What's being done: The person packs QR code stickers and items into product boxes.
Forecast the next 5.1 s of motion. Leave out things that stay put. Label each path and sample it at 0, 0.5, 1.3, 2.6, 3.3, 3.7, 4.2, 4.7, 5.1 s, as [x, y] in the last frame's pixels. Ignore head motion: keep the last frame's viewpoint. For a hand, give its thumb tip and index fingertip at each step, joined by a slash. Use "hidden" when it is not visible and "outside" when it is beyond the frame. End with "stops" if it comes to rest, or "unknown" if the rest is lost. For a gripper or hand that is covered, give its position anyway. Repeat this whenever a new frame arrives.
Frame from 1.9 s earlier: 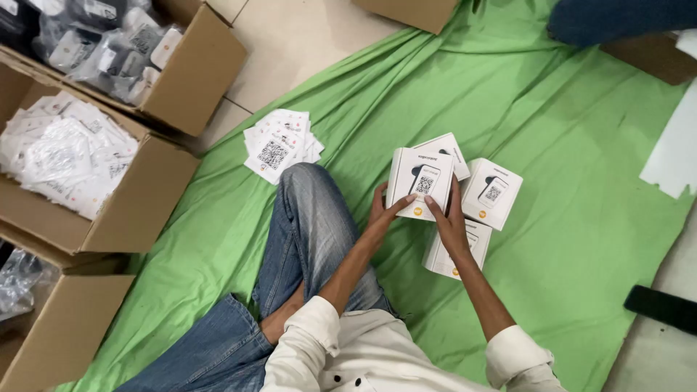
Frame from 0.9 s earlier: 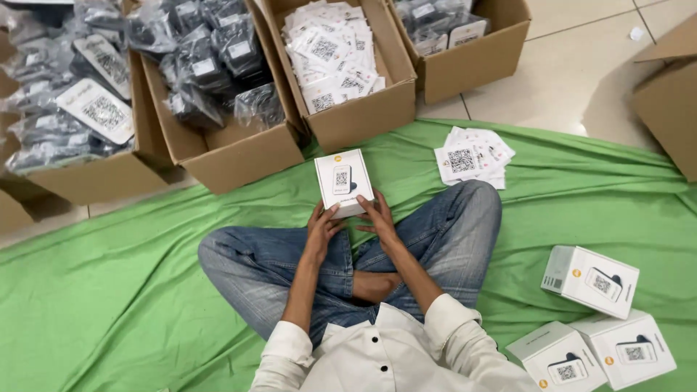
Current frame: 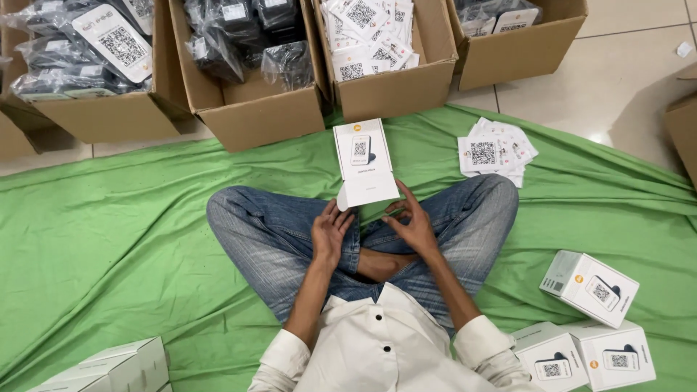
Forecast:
white product box: [364, 161] [356, 165] [356, 162] [357, 187] [351, 188] [348, 181] [347, 183] [354, 181] [353, 178]
white cardboard insert: hidden hidden hidden [356, 177] [398, 156] [413, 147] [413, 147] [413, 147] [419, 142]
left hand: [327, 214]/[335, 199] [379, 215]/[368, 191] [380, 192]/[373, 178] [345, 204]/[332, 172] [348, 204]/[330, 175] [349, 196]/[338, 160] [344, 189]/[336, 159] [350, 187]/[344, 157] [355, 187]/[340, 157]
right hand: [386, 215]/[397, 180] [385, 199]/[379, 187] [382, 194]/[377, 182] [378, 188]/[366, 155] [409, 167]/[428, 135] [362, 186]/[349, 181] [358, 180]/[350, 172] [435, 139]/[444, 121] [451, 150]/[456, 142]

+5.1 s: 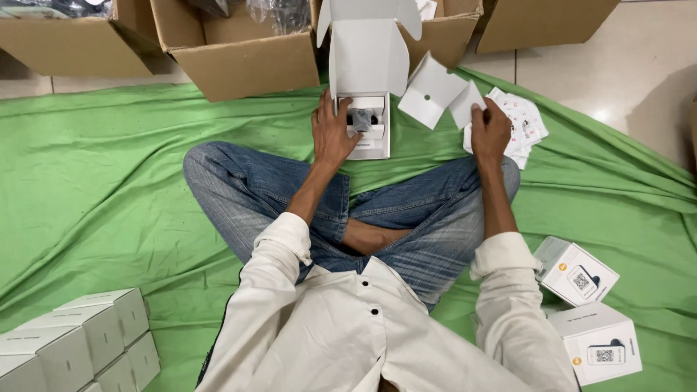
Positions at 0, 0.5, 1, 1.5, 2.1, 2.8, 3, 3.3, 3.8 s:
white product box: [364, 124] [354, 119] stops
white cardboard insert: [438, 94] [403, 94] [386, 191] [358, 146] [345, 166] [375, 136] [369, 116] [365, 111] [360, 103]
left hand: [361, 136]/[349, 100] [328, 146]/[323, 99] [342, 199]/[349, 157] [337, 171]/[325, 123] [339, 131]/[354, 126] [335, 157]/[334, 106] [341, 142]/[338, 86] [340, 136]/[339, 81] [332, 123]/[334, 83]
right hand: [470, 107]/[477, 98] [455, 153]/[457, 135] [416, 188]/[409, 172] [404, 176]/[405, 149] [405, 175]/[393, 132] [404, 157]/[404, 102] [395, 139]/[396, 83] [391, 136]/[388, 83] [386, 125]/[381, 72]

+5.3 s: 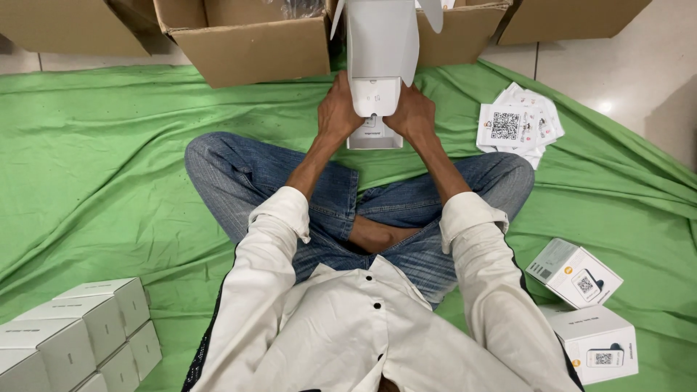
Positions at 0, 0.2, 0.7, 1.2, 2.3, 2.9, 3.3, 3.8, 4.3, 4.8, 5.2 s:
QR code speaker in plastic bag: hidden hidden hidden hidden [287, 60] [348, 215] [356, 224] [366, 207] [376, 226] [374, 222] [377, 208]
left hand: [368, 107]/[351, 78] [364, 127]/[354, 77] [365, 129]/[345, 71] [339, 97]/[310, 53] [188, 99]/[177, 60] [339, 243]/[343, 198] [351, 234]/[359, 220] [370, 239]/[376, 204] [370, 254]/[378, 211] [372, 224]/[374, 186] [378, 223]/[362, 166]
right hand: [385, 109]/[393, 84] [387, 115]/[394, 86] [380, 129]/[396, 88] [384, 100]/[413, 68] [308, 50]/[297, 9] [358, 215]/[350, 188] [387, 241]/[391, 206] [379, 199]/[374, 190] [382, 214]/[388, 178] [375, 236]/[372, 205] [382, 208]/[381, 186]

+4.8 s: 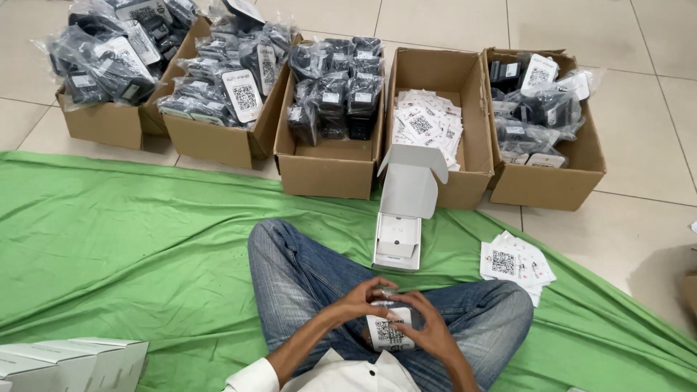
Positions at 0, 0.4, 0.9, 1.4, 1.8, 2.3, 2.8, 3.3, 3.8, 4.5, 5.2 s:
white product box: [397, 240] [397, 240] [397, 240] [397, 240] [397, 240] [396, 216] [398, 217] [398, 229] stops
QR code speaker in plastic bag: [390, 324] [393, 315] [384, 291] [398, 225] [396, 220] [396, 216] [398, 217] [398, 230] [400, 236] [400, 236] hidden
QR code sticker: [502, 261] [502, 261] [502, 261] [502, 261] [502, 261] [502, 261] [502, 261] [502, 261] [500, 257] [476, 261] [399, 235]
left hand: [390, 317]/[395, 285] [396, 317]/[387, 265] [385, 285]/[385, 281] [384, 242]/[386, 209] [376, 227]/[383, 200] [385, 234]/[377, 215] [383, 236]/[384, 218] [387, 246]/[376, 217] [477, 264]/[478, 243] [477, 233]/[478, 224] [390, 228]/[380, 231]
right hand: [392, 328]/[392, 298] [400, 310]/[400, 291] [394, 312]/[410, 265] [405, 246]/[410, 215] [415, 241]/[412, 215] [415, 237]/[415, 222] [411, 240]/[410, 222] [412, 253]/[421, 228] [510, 262]/[531, 251] [497, 256]/[498, 255] [417, 227]/[424, 231]

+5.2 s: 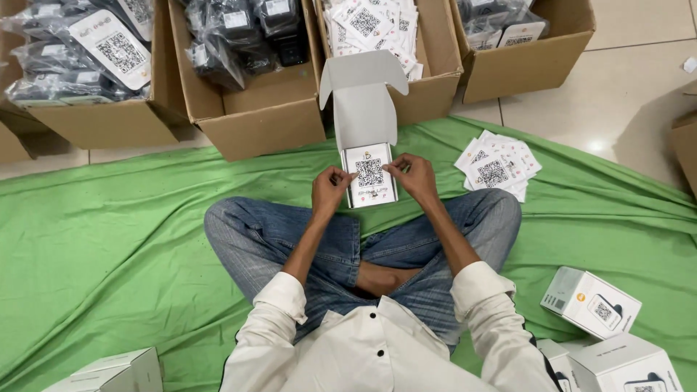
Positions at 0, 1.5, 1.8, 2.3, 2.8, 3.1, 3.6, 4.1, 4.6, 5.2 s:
white product box: [369, 174] [373, 177] [375, 176] [372, 186] [372, 179] [371, 178] [370, 174] [369, 153] [371, 182] [266, 209]
left hand: [355, 176]/[346, 181] [359, 200]/[347, 157] [355, 202]/[352, 160] [339, 211]/[361, 191] [364, 224]/[353, 199] [364, 216]/[353, 196] [364, 203]/[344, 177] [360, 150]/[345, 132] [352, 214]/[332, 181] [270, 274]/[230, 252]
right hand: [384, 168]/[393, 168] [389, 196]/[393, 152] [392, 191]/[391, 149] [424, 194]/[387, 182] [392, 218]/[403, 194] [391, 214]/[401, 191] [388, 205]/[400, 171] [378, 147]/[388, 129] [414, 189]/[409, 177] [279, 235]/[274, 209]

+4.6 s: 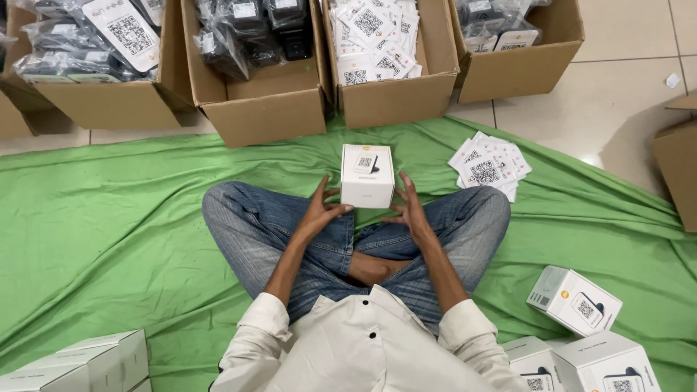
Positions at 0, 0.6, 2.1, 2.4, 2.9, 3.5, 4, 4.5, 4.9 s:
white product box: [367, 175] [277, 185] [83, 343] stops
white product box: hidden hidden hidden hidden hidden outside [590, 350] [404, 225] [364, 188]
left hand: [348, 205]/[329, 172] [265, 257]/[228, 235] [107, 323]/[66, 328] [122, 308]/[76, 305] [308, 236]/[296, 207] [561, 351]/[587, 328] [578, 353]/[581, 309] [371, 181]/[376, 166] [355, 211]/[344, 196]
right hand: [409, 181]/[404, 171] [277, 218]/[272, 194] [51, 332]/[23, 317] [112, 285]/[92, 263] [419, 231]/[422, 209] outside outside/[650, 387] [434, 234]/[446, 206] [371, 217]/[384, 209]

